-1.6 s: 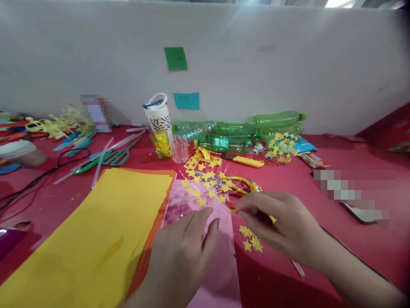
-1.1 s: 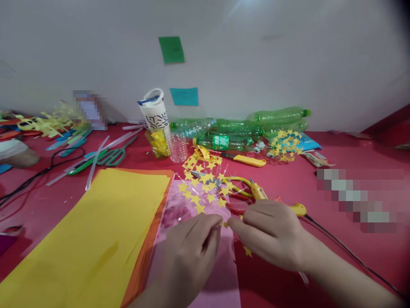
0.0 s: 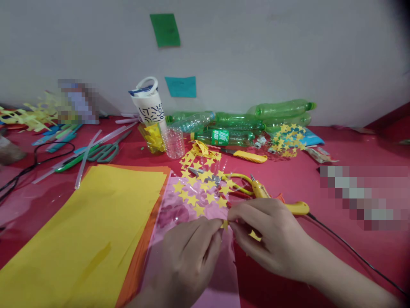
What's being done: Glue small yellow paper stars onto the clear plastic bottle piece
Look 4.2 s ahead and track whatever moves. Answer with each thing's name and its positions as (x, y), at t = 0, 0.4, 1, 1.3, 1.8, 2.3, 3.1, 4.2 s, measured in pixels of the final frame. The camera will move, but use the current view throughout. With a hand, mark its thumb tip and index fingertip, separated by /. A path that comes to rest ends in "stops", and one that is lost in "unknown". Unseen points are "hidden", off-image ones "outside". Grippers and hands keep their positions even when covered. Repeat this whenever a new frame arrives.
small yellow paper star: (225, 224) (224, 222) (220, 222) (222, 223) (222, 222) (219, 219) (216, 216) (216, 216)
left hand: (214, 232)/(223, 226) (213, 228)/(220, 227) (212, 226)/(217, 232) (214, 229)/(219, 233) (215, 228)/(218, 236) (210, 227)/(216, 229) (177, 225)/(187, 239) (182, 226)/(189, 223)
right hand: (239, 225)/(233, 230) (240, 232)/(230, 231) (237, 229)/(222, 223) (229, 221)/(224, 221) (229, 218)/(228, 228) (237, 225)/(223, 218) (265, 195)/(255, 193) (259, 223)/(266, 234)

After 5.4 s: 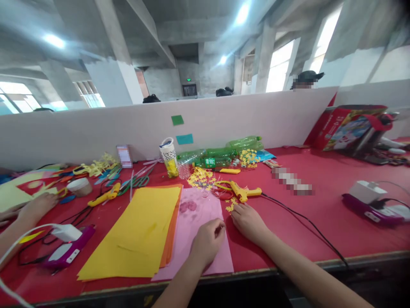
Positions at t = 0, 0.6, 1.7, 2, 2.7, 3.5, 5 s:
yellow hot glue gun: (242, 193) (242, 193) (242, 193) (239, 192) (240, 195) (241, 200) (239, 205)
small yellow paper star: hidden hidden (228, 207) (231, 213) (226, 198) (209, 194) (209, 195)
left hand: (223, 228)/(227, 232) (221, 224)/(223, 229) (228, 207)/(227, 217) (231, 213)/(234, 221) (225, 202)/(224, 212) (206, 195)/(208, 200) (206, 197)/(208, 201)
right hand: (234, 216)/(234, 220) (231, 215)/(234, 220) (232, 211)/(228, 212) (244, 192)/(242, 187) unknown

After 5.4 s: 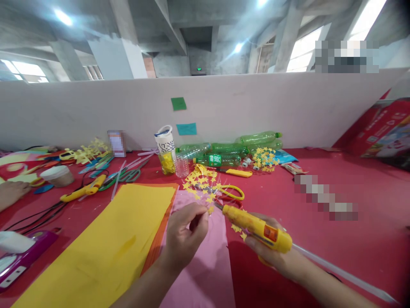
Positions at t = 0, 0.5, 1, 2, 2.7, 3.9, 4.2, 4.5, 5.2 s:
yellow hot glue gun: (258, 228) (254, 204) (259, 207) stops
small yellow paper star: (210, 208) (211, 203) (215, 219) (213, 216) (202, 218) (205, 218) (203, 214) (202, 214) (196, 216)
left hand: (205, 215)/(207, 220) (205, 205)/(205, 213) (210, 220)/(209, 229) (199, 217)/(202, 208) (200, 217)/(203, 215) (201, 218)/(204, 220) (202, 217)/(204, 218) (201, 217)/(203, 218) (190, 214)/(197, 211)
right hand: (244, 236)/(243, 234) (269, 212)/(258, 209) (231, 218)/(225, 217) (221, 216)/(220, 220) (206, 221)/(205, 223) (212, 219)/(211, 219) (213, 222)/(206, 219) (210, 224)/(204, 219) (241, 193)/(239, 194)

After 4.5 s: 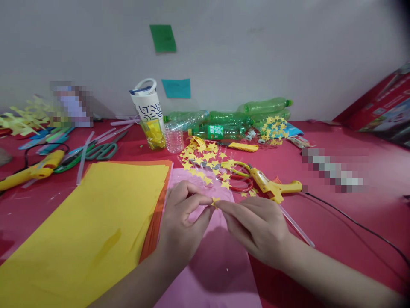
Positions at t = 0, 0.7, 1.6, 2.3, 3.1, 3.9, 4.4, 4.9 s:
yellow hot glue gun: (270, 186) (270, 186) (270, 186) (270, 186) (268, 190) (290, 222) (282, 226) (283, 229)
small yellow paper star: (214, 202) (211, 211) stops
small yellow paper star: hidden hidden hidden (253, 231) (248, 230) (220, 203) stops
left hand: (210, 203)/(214, 206) (196, 202)/(205, 197) (227, 237)/(248, 239) (251, 227)/(251, 252) (237, 233)/(243, 254) (216, 210)/(219, 223) (218, 212)/(223, 220) (217, 212)/(223, 221)
right hand: (227, 214)/(216, 207) (265, 171)/(258, 172) (247, 209)/(251, 214) (264, 234)/(255, 234) (273, 198)/(261, 188) (283, 230)/(281, 224) (281, 244)/(281, 249) (279, 245)/(286, 252)

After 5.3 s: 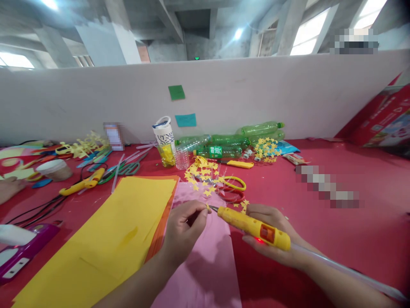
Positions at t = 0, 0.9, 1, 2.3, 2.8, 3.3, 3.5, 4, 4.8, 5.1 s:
yellow hot glue gun: (254, 228) (264, 201) stops
small yellow paper star: (208, 207) (217, 217) (216, 216) (213, 213) (209, 212) (209, 211) (209, 209) stops
left hand: (204, 211)/(208, 219) (211, 220)/(216, 230) (211, 219)/(215, 229) (202, 207)/(205, 208) (204, 212)/(209, 210) (205, 210)/(209, 210) (206, 209)/(208, 210) (205, 208)/(207, 207) (175, 187)/(177, 184) (179, 182)/(180, 181)
right hand: (242, 234)/(254, 240) (264, 195)/(248, 188) (251, 202)/(240, 199) (219, 215)/(218, 220) (215, 211)/(215, 213) (217, 209)/(214, 209) (217, 214)/(211, 212) (219, 217)/(209, 210) (246, 184)/(241, 183) (238, 189)/(235, 190)

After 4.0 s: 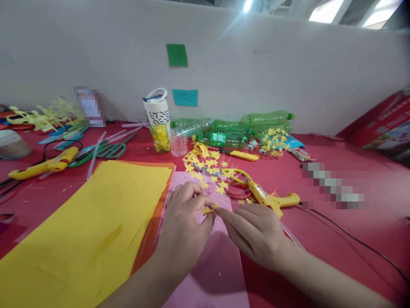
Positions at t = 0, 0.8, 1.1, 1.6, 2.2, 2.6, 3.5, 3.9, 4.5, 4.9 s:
clear plastic bottle piece with stars: (208, 172) (208, 172) (208, 172) (208, 173) (212, 191) (232, 193) (227, 178) (239, 161) (208, 181) (212, 179)
small yellow paper star: (206, 210) (206, 210) (206, 210) (193, 185) (224, 221) (246, 223) hidden hidden (175, 214) (186, 203)
small yellow paper star: (215, 207) (214, 207) (214, 207) (202, 184) (232, 217) (252, 222) hidden hidden (187, 213) (191, 207)
left hand: (210, 207)/(214, 207) (173, 180)/(177, 176) (178, 174)/(178, 172) (178, 173)/(175, 164) (197, 203)/(197, 197) (205, 195)/(214, 193) (212, 206)/(215, 181) (196, 182)/(210, 178) unknown
right hand: (231, 221)/(218, 212) (262, 182)/(255, 180) (251, 186)/(246, 187) (245, 224)/(233, 220) (233, 192)/(231, 190) (240, 182)/(237, 182) (270, 180)/(268, 183) (281, 176)/(277, 176) (242, 204)/(242, 205) (289, 213)/(291, 205)

